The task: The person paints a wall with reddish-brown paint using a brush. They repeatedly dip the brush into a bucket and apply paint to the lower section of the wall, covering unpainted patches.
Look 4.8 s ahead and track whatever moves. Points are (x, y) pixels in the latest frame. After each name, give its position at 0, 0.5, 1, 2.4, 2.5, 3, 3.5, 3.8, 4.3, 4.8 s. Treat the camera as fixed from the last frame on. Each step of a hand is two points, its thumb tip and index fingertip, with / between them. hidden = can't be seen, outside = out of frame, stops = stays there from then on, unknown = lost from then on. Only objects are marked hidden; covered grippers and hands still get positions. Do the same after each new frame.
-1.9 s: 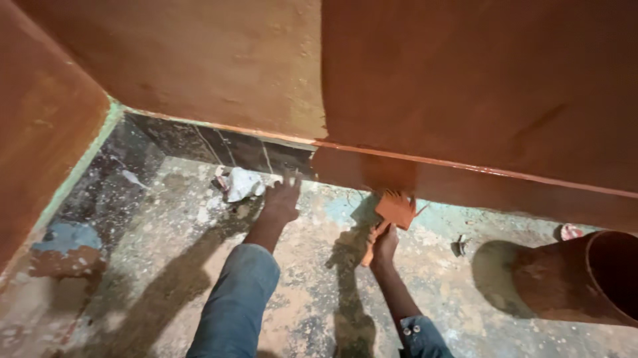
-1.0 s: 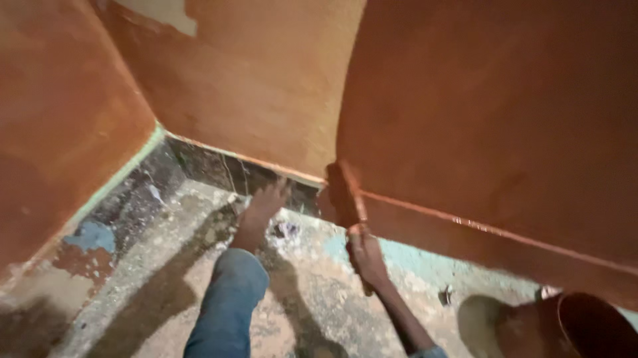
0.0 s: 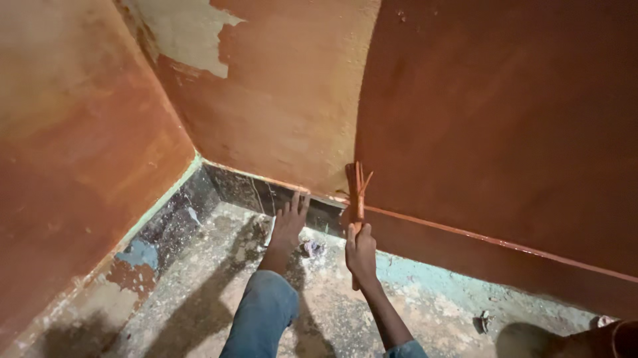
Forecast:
wide paintbrush coated in reddish-brown paint: (358, 217) (348, 246) (351, 250) (352, 253) (360, 241) (343, 246) (345, 244) (388, 271) (334, 244) (398, 255)
left hand: (290, 234)/(307, 193) (309, 233)/(328, 196) (311, 232)/(328, 192) (317, 225)/(329, 189) (317, 225)/(326, 188) (318, 219)/(320, 190) (315, 234)/(326, 192) (321, 236)/(334, 195) (318, 231)/(331, 197) (328, 226)/(340, 195)
right hand: (351, 225)/(357, 232) (343, 256)/(348, 264) (347, 258)/(348, 268) (351, 258)/(354, 267) (355, 253)/(357, 257) (337, 251)/(343, 259) (347, 250)/(338, 262) (384, 268)/(369, 265) (334, 245)/(324, 258) (394, 260)/(379, 264)

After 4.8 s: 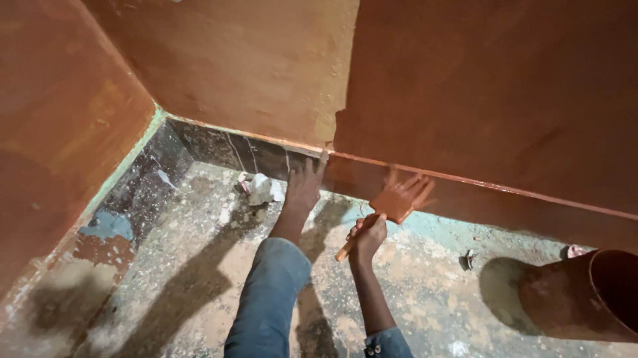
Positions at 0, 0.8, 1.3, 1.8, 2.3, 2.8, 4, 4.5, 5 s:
wide paintbrush coated in reddish-brown paint: (389, 209) (382, 191) (446, 219) (464, 195) (454, 188) (629, 290) outside (629, 294) outside
left hand: (313, 185)/(324, 150) (340, 160)/(327, 137) (369, 180)/(362, 141) (382, 185)/(383, 135) (324, 149)/(330, 113) (356, 165)/(350, 164) (595, 309)/(615, 238) (614, 325)/(616, 243) (615, 323)/(617, 243)
right hand: (385, 215)/(369, 220) (385, 199)/(374, 207) (446, 227)/(428, 233) (460, 205)/(445, 212) (452, 195)/(451, 209) (589, 214)/(604, 235) outside outside outside

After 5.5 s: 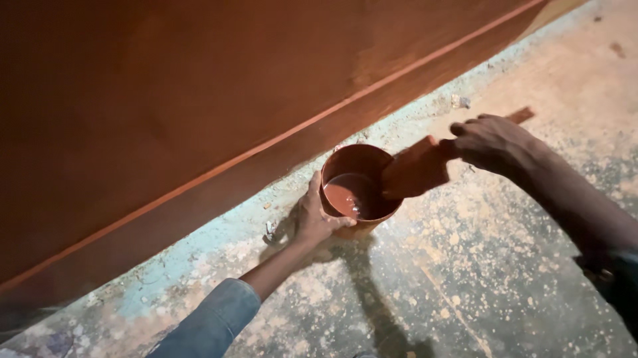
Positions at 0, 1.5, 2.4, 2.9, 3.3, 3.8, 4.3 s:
wide paintbrush coated in reddish-brown paint: (431, 161) (417, 168) (421, 163) (376, 174) (367, 177) (442, 175) (395, 168)
left hand: (353, 224)/(314, 170) (357, 163)/(357, 163) (355, 160)/(353, 158) (342, 189)/(323, 147) (344, 219)/(316, 154) (341, 215)/(319, 153) (340, 214)/(310, 159)
right hand: (460, 147)/(445, 148) (438, 160)/(421, 154) (441, 155)/(433, 154) (383, 171)/(401, 176) (375, 176)/(394, 183) (466, 172)/(465, 181) (420, 170)/(412, 165)

